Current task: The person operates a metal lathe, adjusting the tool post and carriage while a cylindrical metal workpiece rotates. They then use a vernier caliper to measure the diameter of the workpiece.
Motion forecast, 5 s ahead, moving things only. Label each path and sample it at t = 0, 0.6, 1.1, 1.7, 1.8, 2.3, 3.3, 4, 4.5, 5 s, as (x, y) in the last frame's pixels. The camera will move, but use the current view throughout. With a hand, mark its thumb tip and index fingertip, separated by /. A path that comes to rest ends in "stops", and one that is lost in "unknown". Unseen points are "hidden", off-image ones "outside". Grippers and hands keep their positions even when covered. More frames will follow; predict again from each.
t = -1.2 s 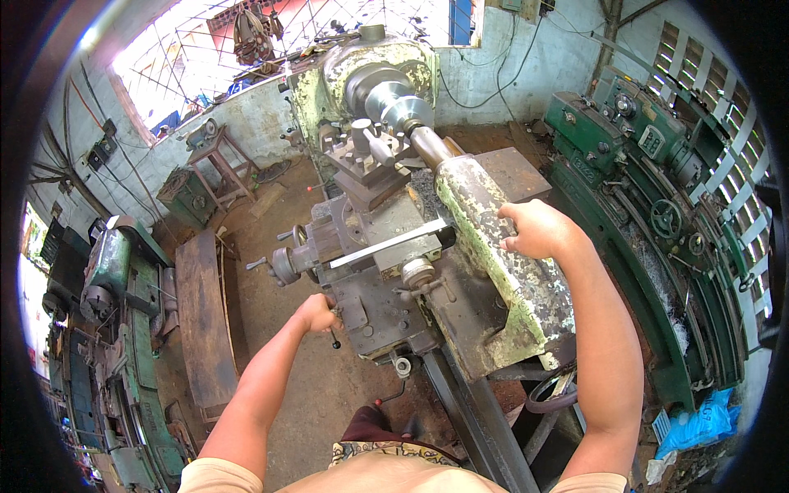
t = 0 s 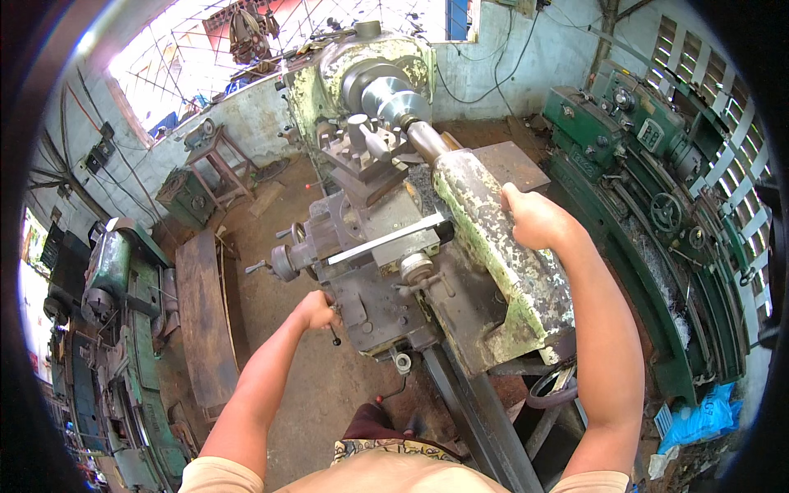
right hand: (520, 223)/(509, 202) (516, 229)/(507, 209) (520, 224)/(507, 203) (525, 224)/(511, 199) (520, 225)/(511, 199) (480, 214)/(500, 206) (524, 216)/(513, 199) (517, 222)/(507, 203) stops

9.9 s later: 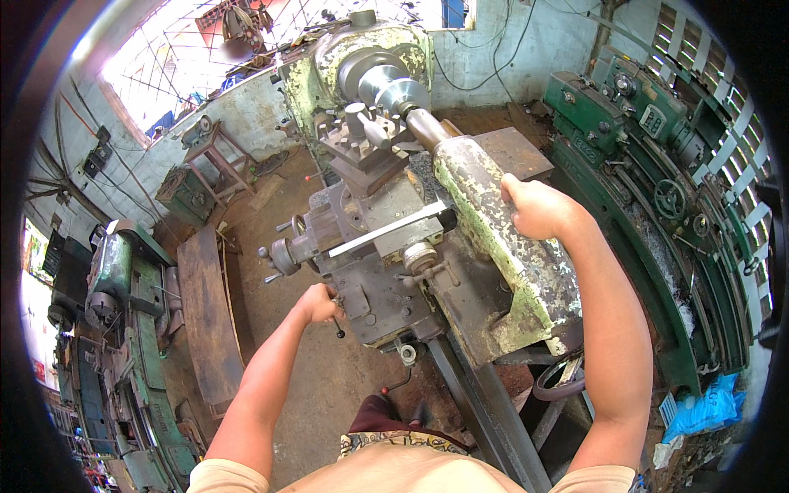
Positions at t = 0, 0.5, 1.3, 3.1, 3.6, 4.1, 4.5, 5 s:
lathe feed lever with red knob: (334, 306) (334, 306) (335, 306) (322, 312) (322, 312) (322, 312) (316, 308) (332, 308)

